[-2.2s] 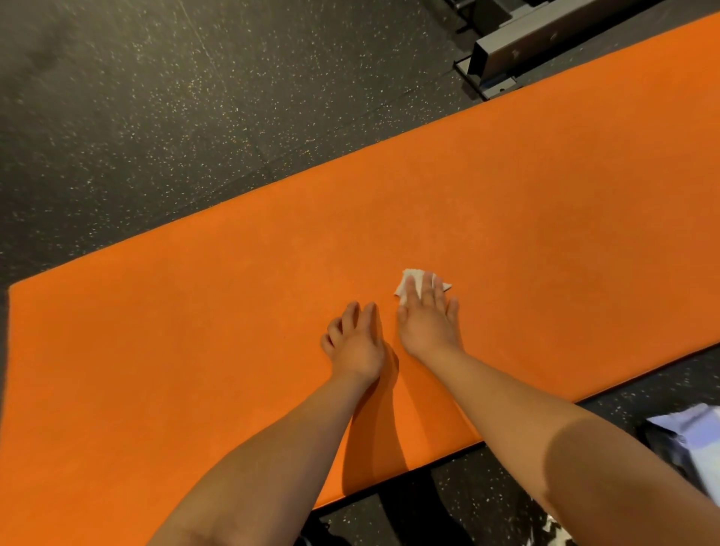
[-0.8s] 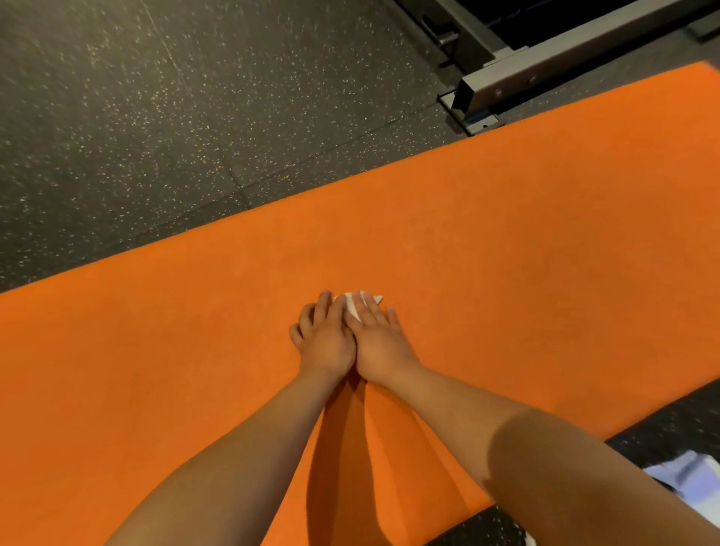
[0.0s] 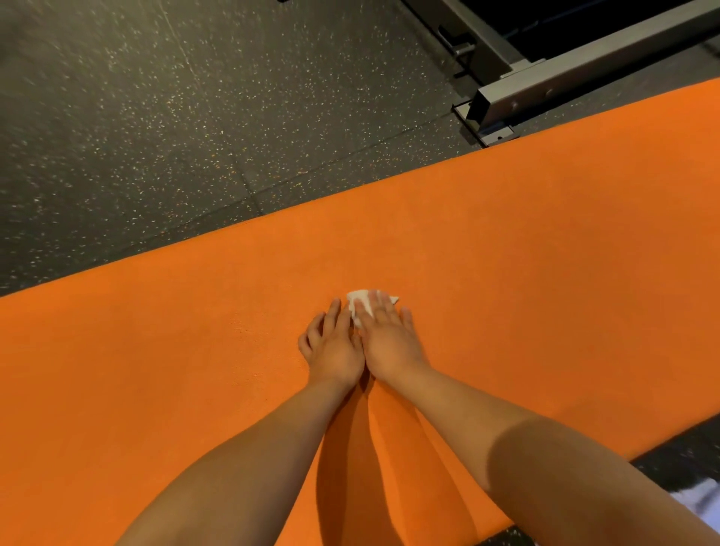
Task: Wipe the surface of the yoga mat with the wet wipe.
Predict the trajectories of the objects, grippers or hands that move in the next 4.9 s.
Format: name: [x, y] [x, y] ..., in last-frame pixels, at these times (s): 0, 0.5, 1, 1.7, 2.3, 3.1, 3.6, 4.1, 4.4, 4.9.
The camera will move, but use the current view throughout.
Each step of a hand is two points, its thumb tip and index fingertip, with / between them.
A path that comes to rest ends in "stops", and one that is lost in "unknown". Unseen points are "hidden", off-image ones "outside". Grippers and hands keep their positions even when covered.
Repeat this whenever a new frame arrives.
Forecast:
white wet wipe: [367, 303] [367, 295] [387, 263] [356, 252] [393, 216] [391, 186] [345, 227] [361, 326] [385, 405] [418, 527]
left hand: [354, 331]/[348, 303] [349, 316]/[343, 285] [341, 306]/[339, 277] [339, 266]/[335, 243] [337, 255]/[334, 232] [334, 238]/[328, 214] [335, 254]/[327, 226] [352, 356]/[340, 332] [377, 440]/[360, 404] outside/[379, 508]
right hand: [365, 326]/[364, 294] [363, 315]/[357, 288] [381, 282]/[381, 257] [349, 272]/[342, 249] [385, 233]/[390, 212] [384, 201]/[391, 181] [344, 249]/[335, 220] [358, 345]/[348, 320] [380, 430]/[369, 396] outside/[406, 511]

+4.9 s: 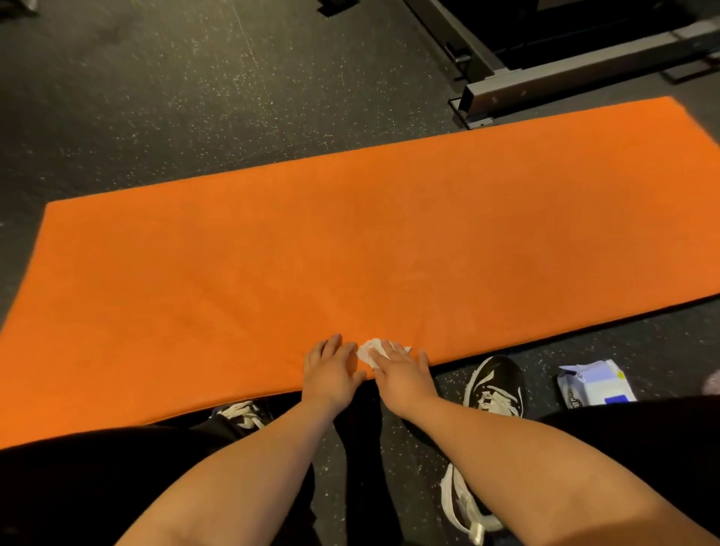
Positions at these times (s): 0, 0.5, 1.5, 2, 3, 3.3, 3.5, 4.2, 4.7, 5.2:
white wet wipe: [378, 351] [377, 348] [396, 342] [407, 340] [458, 339] [461, 336] [427, 342] [429, 332] [438, 324] [433, 325]
orange yoga mat: [394, 250] [394, 250] [384, 242] [367, 244] [372, 251] [395, 247] [410, 249] [426, 247] stops
left hand: [363, 368]/[353, 340] [355, 368]/[353, 358] [376, 357]/[375, 361] [388, 355]/[386, 359] [434, 358]/[429, 363] [441, 360]/[438, 353] [416, 366]/[409, 341] [390, 371]/[382, 338] [387, 355]/[379, 330] [386, 356]/[375, 330]
right hand: [378, 365]/[372, 346] [376, 359]/[374, 343] [394, 349]/[390, 340] [408, 346]/[405, 341] [451, 347]/[451, 334] [452, 345]/[452, 329] [415, 354]/[414, 336] [416, 346]/[424, 325] [425, 331]/[433, 319] [421, 333]/[429, 319]

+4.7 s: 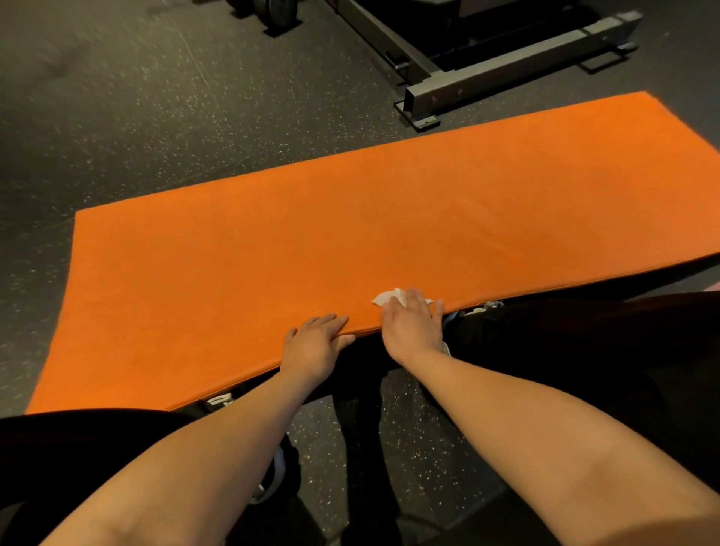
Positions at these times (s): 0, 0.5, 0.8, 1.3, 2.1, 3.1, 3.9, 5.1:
white wet wipe: [397, 298] [392, 300] [358, 316] [375, 315] [351, 324] [339, 321] [330, 340] [341, 331]
orange yoga mat: [387, 232] [386, 232] [385, 233] [384, 234] [393, 237] [402, 236] [410, 235] [410, 233]
left hand: [352, 332]/[344, 312] [352, 334]/[341, 314] [346, 334]/[341, 313] [350, 345]/[333, 324] [336, 339]/[335, 323] [311, 346]/[307, 329] [318, 351]/[311, 330] [324, 350]/[324, 334]
right hand: [385, 305]/[394, 296] [381, 307]/[390, 296] [353, 326]/[353, 311] [370, 324]/[371, 311] [350, 334]/[347, 321] [338, 333]/[338, 314] [327, 352]/[323, 336] [339, 340]/[341, 328]

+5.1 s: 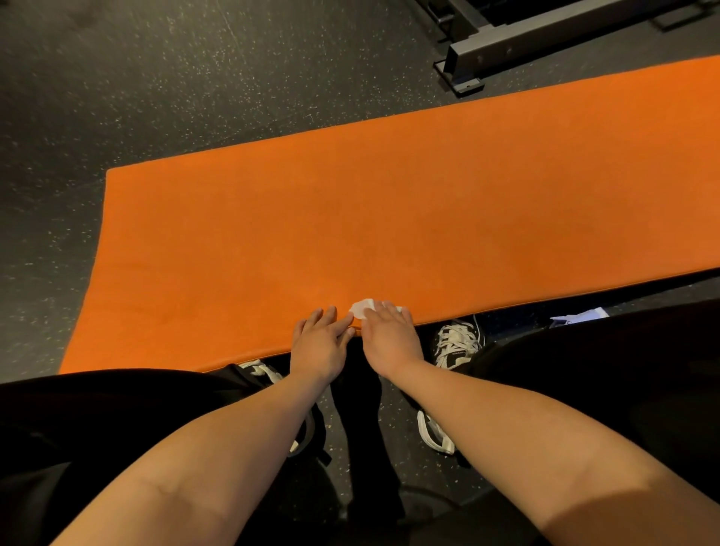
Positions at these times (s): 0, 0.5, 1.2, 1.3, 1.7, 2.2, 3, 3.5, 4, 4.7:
white wet wipe: [368, 308] [368, 303] [359, 287] [361, 287] [366, 298] [372, 298] [358, 284] [360, 255] [392, 247] [354, 274]
left hand: [351, 327]/[351, 311] [350, 326]/[351, 309] [350, 301]/[348, 286] [350, 302]/[347, 285] [353, 307]/[353, 291] [354, 313]/[352, 295] [346, 297]/[347, 282] [340, 277]/[340, 262] [343, 285]/[339, 266] [343, 286]/[339, 268]
right hand: [366, 319]/[367, 305] [366, 313]/[368, 298] [356, 299]/[352, 284] [361, 296]/[357, 281] [363, 308]/[360, 291] [373, 312]/[371, 293] [356, 299]/[349, 283] [360, 272]/[360, 254] [379, 267]/[391, 247] [352, 290]/[349, 269]

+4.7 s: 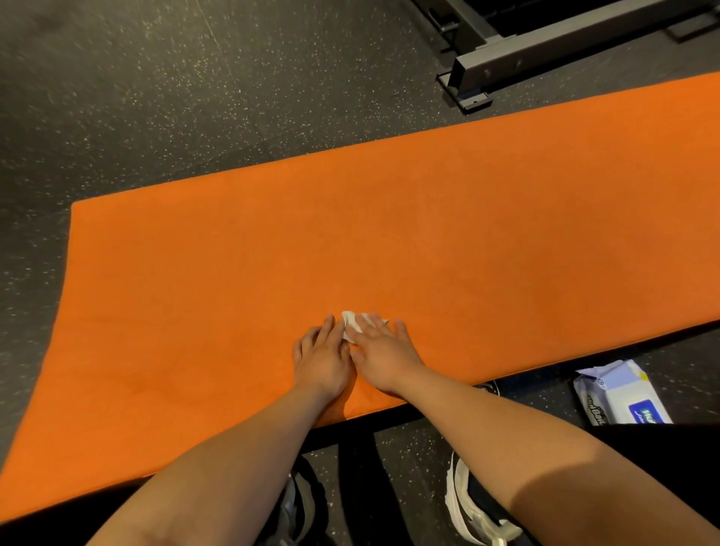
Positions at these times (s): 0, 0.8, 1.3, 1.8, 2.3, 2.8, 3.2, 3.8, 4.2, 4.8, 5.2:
white wet wipe: [357, 324] [355, 290] [366, 273] [352, 299] [358, 277] [375, 269] [374, 277] [335, 273] [332, 264] [372, 244] [357, 236]
left hand: [344, 341]/[339, 316] [340, 308]/[339, 290] [339, 310]/[336, 288] [342, 314]/[339, 295] [336, 316]/[330, 289] [334, 310]/[330, 288] [335, 310]/[331, 289] [328, 290]/[323, 267] [327, 291]/[323, 270] [325, 287]/[323, 267] [326, 274]/[322, 252]
right hand: [354, 344]/[351, 317] [355, 308]/[353, 285] [358, 294]/[364, 270] [344, 317]/[342, 297] [354, 300]/[357, 275] [363, 291]/[370, 267] [364, 299]/[370, 275] [335, 293]/[325, 271] [332, 287]/[328, 266] [364, 269]/[366, 244] [350, 259]/[355, 234]

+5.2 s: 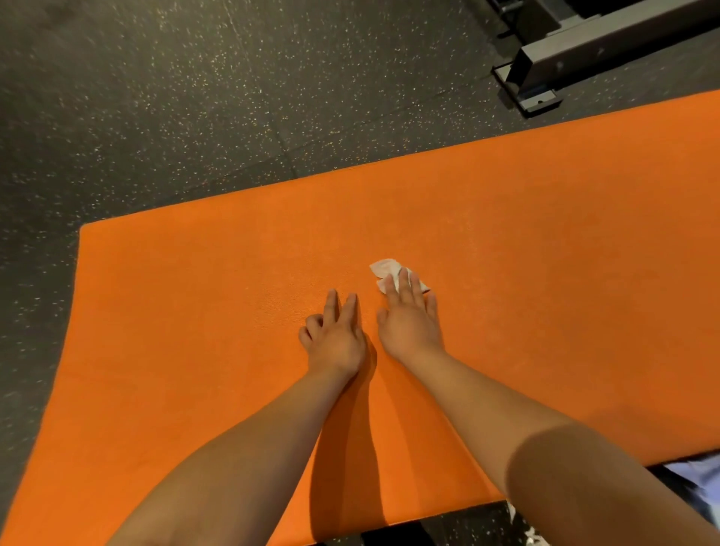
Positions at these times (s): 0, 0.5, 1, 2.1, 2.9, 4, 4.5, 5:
white wet wipe: [394, 276] [368, 274] [367, 254] [416, 212] [411, 199] [451, 155] [376, 162] [358, 223]
left hand: [356, 323]/[351, 293] [361, 306]/[353, 280] [356, 279]/[350, 253] [359, 253]/[351, 231] [356, 240]/[350, 217] [373, 200]/[365, 177] [377, 202]/[359, 172] [357, 250]/[347, 225]
right hand: [384, 305]/[391, 272] [369, 299]/[367, 270] [366, 276]/[359, 250] [400, 234]/[411, 210] [397, 220]/[405, 197] [432, 176]/[444, 154] [375, 181]/[372, 161] [360, 244]/[349, 221]

